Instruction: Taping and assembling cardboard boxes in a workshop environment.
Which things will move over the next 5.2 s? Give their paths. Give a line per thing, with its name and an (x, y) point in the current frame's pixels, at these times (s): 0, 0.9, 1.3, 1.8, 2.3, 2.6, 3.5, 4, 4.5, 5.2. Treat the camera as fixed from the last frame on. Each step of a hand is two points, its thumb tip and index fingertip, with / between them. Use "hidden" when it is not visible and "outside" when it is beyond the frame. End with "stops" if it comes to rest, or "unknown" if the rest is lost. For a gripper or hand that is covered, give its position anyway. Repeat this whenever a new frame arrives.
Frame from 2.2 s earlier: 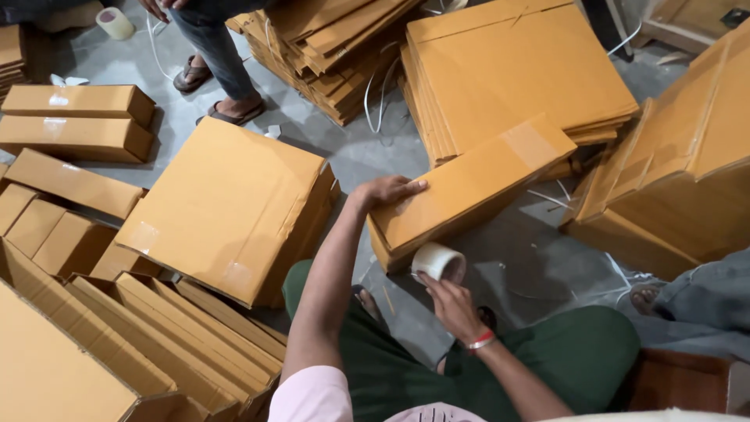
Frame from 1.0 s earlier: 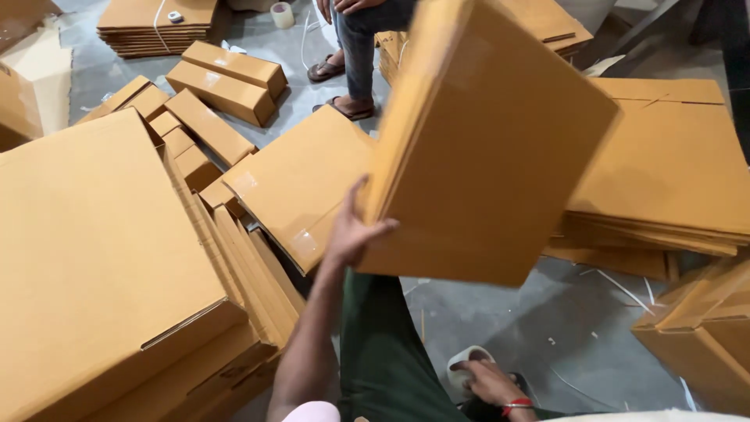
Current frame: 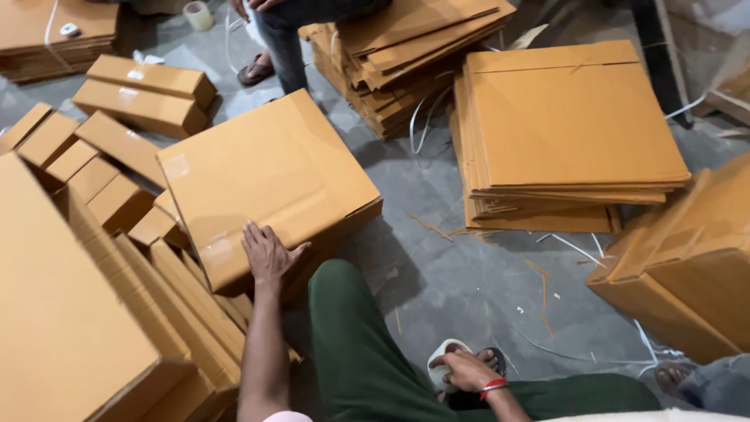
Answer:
foldable brown cardboard box: (571, 115) (571, 115) (571, 115) (571, 115) (578, 109) (525, 133) (518, 310) (510, 291) (514, 304) (502, 266)
roll of clear packing tape: (450, 365) (518, 337) (511, 334) (505, 332) (504, 333) (501, 338) (638, 261) (570, 273) (594, 275) (538, 204)
left hand: (309, 242)/(263, 224) (472, 202)/(470, 201) (505, 208)/(489, 188) (512, 188)/(507, 196) (491, 145)/(482, 158) (438, 168)/(430, 170) (372, 238)/(375, 227) (501, 308)/(528, 271) (538, 299)/(536, 292) (577, 319)/(569, 311)
right hand: (445, 381)/(430, 365) (500, 347)/(491, 336) (497, 341)/(489, 334) (495, 340)/(486, 333) (495, 339)/(487, 332) (494, 348)/(485, 340) (587, 293)/(598, 265) (561, 296)/(565, 282) (564, 303)/(558, 281) (503, 235)/(513, 221)

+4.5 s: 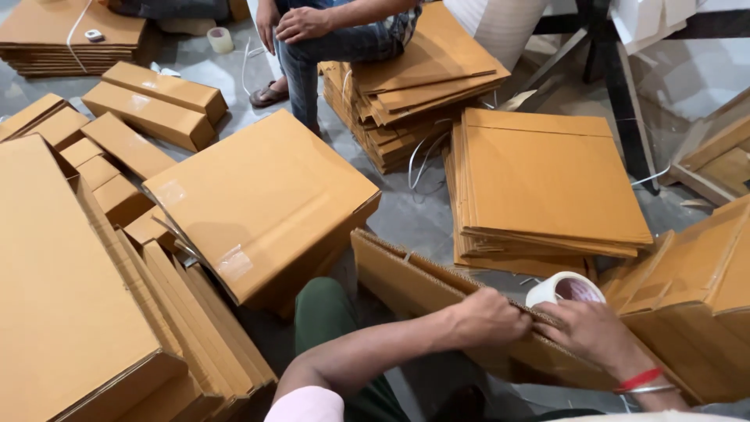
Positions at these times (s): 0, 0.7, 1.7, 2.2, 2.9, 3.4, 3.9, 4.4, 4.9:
foldable brown cardboard box: (492, 322) (484, 286) (482, 295) (475, 294) (459, 300) (450, 298) (475, 302) (472, 296) (466, 299)
roll of clear packing tape: (566, 300) (522, 231) (516, 236) (523, 233) (528, 246) (525, 249) (515, 245) (509, 239) (510, 240)
left hand: (515, 316)/(513, 309) (548, 339)/(542, 331) (403, 261)/(395, 261) (428, 296)/(410, 286) (592, 353)/(583, 347) (601, 361)/(587, 356) (438, 301)/(437, 272) (441, 312)/(414, 291) (446, 296)/(424, 283)
right hand: (538, 324)/(534, 304) (489, 254)/(498, 244) (481, 255)/(490, 246) (484, 257)/(493, 249) (487, 273)/(494, 261) (486, 274)/(493, 265) (479, 266)/(490, 261) (477, 266)/(487, 257) (484, 265)/(487, 255)

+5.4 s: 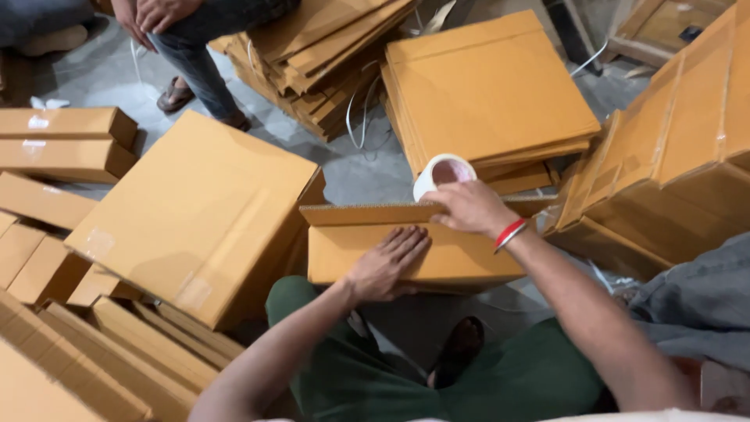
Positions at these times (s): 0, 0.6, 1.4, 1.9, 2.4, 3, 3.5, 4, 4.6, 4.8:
foldable brown cardboard box: (422, 249) (424, 245) (422, 249) (425, 246) (445, 242) (437, 246) (434, 261) stops
roll of clear packing tape: (444, 179) (447, 199) (513, 218) (537, 213) (335, 192) (603, 214) (546, 255) (530, 227) (544, 324) (539, 319)
left hand: (417, 285)/(426, 237) (414, 279)/(417, 245) (451, 282)/(431, 208) (455, 278)/(435, 209) (456, 238)/(448, 208) (461, 278)/(446, 214) (518, 197)/(505, 187) (533, 200)/(529, 201) (514, 197)/(500, 199) (510, 209)/(492, 198)
right hand: (432, 219)/(424, 197) (439, 233)/(421, 222) (553, 215)/(542, 201) (568, 204)/(553, 200) (365, 201)/(358, 181) (626, 216)/(622, 207) (580, 242)/(562, 237) (542, 223)/(560, 182) (547, 317)/(557, 291) (543, 313)/(554, 287)

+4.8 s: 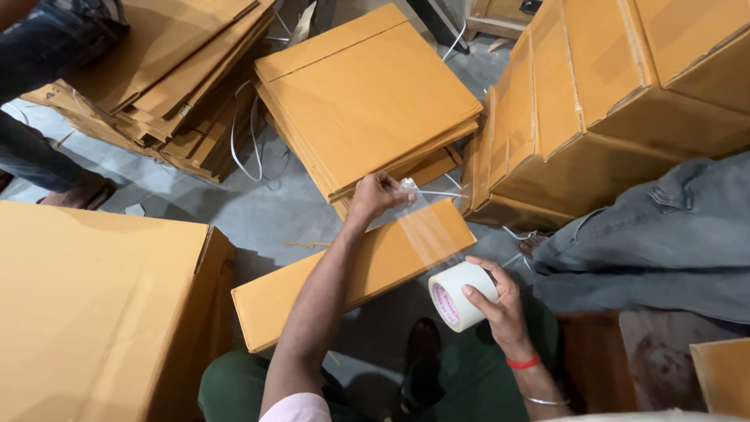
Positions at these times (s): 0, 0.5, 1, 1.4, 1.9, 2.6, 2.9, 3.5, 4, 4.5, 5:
foldable brown cardboard box: (354, 274) (354, 274) (355, 273) (355, 273) (360, 271) (354, 257) (355, 247) (357, 256) (356, 253) (356, 255) (356, 268)
roll of clear packing tape: (463, 295) (453, 296) (444, 290) (442, 289) (437, 287) (436, 295) (437, 311) (443, 257) (419, 275) (419, 268) (420, 266)
left hand: (412, 195)/(395, 189) (414, 205)/(394, 198) (408, 208)/(385, 205) (428, 202)/(420, 204) (449, 258)/(441, 216) (450, 260)/(445, 257) (450, 253)/(445, 253) (438, 192)/(418, 186) (438, 191)/(410, 198) (437, 191)/(411, 199) (396, 296)/(401, 241)
right hand: (464, 288)/(467, 260) (462, 283)/(463, 261) (448, 275)/(464, 256) (447, 276)/(462, 262) (440, 267)/(454, 255) (442, 266)/(438, 261) (434, 296)/(433, 291) (458, 263)/(463, 244) (431, 266)/(435, 256) (432, 261)/(434, 249) (434, 261)/(434, 249)

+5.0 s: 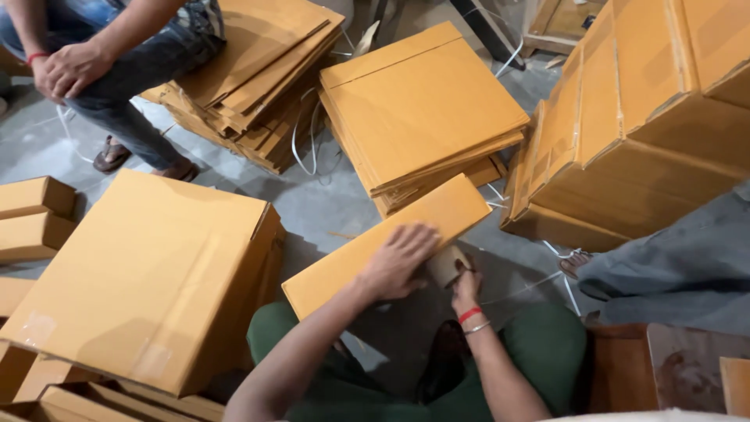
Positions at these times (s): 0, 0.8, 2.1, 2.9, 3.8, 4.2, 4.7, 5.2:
foldable brown cardboard box: (387, 249) (383, 215) (399, 209) (397, 209) (396, 202) (393, 195) (398, 198) (403, 200)
roll of clear packing tape: (448, 266) (394, 295) (382, 291) (381, 290) (391, 303) (388, 321) (404, 297) (372, 281)
left hand: (421, 282)/(431, 230) (394, 285)/(388, 268) (328, 223)/(323, 233) (356, 226)/(330, 214) (392, 274)/(386, 276) (391, 263)/(388, 265) (371, 238)/(371, 223) (356, 211)/(336, 219)
right hand: (462, 262)/(464, 251) (394, 305)/(399, 255) (387, 282)/(389, 265) (378, 279)/(379, 279) (392, 281)/(393, 284) (384, 304)/(390, 303) (413, 294)/(414, 278) (387, 277)/(390, 269)

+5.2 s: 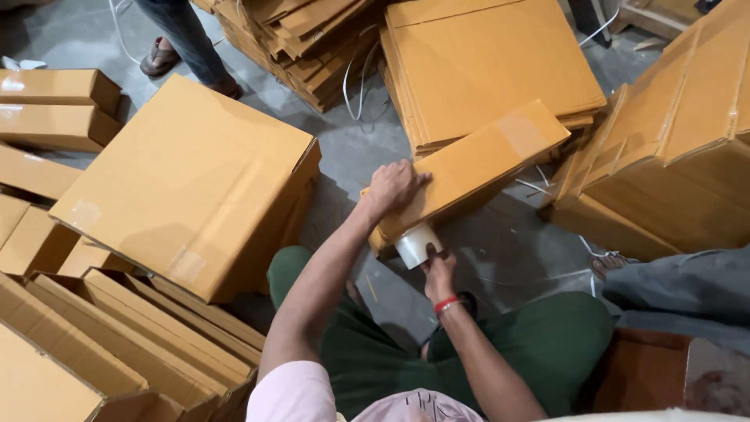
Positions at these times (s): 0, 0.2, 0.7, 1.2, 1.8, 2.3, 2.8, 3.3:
foldable brown cardboard box: (465, 173) (469, 176) (474, 188) (425, 126) (176, 166) (166, 193) stops
roll of clear packing tape: (417, 245) (418, 259) (432, 275) (417, 294) (417, 294) (435, 276) (471, 286) (477, 283)
left hand: (429, 172)/(404, 175) (428, 179)/(401, 181) (444, 203)/(412, 175) (356, 237)/(322, 176) (133, 262)/(84, 269) (308, 200)/(295, 189) (448, 164)/(441, 156) (454, 158)/(444, 153)
right hand: (434, 245)/(437, 238) (432, 252)/(435, 247) (445, 272)/(450, 258) (420, 289)/(424, 276) (421, 290)/(426, 275) (446, 273)/(447, 259) (465, 279)/(464, 271) (466, 281)/(462, 274)

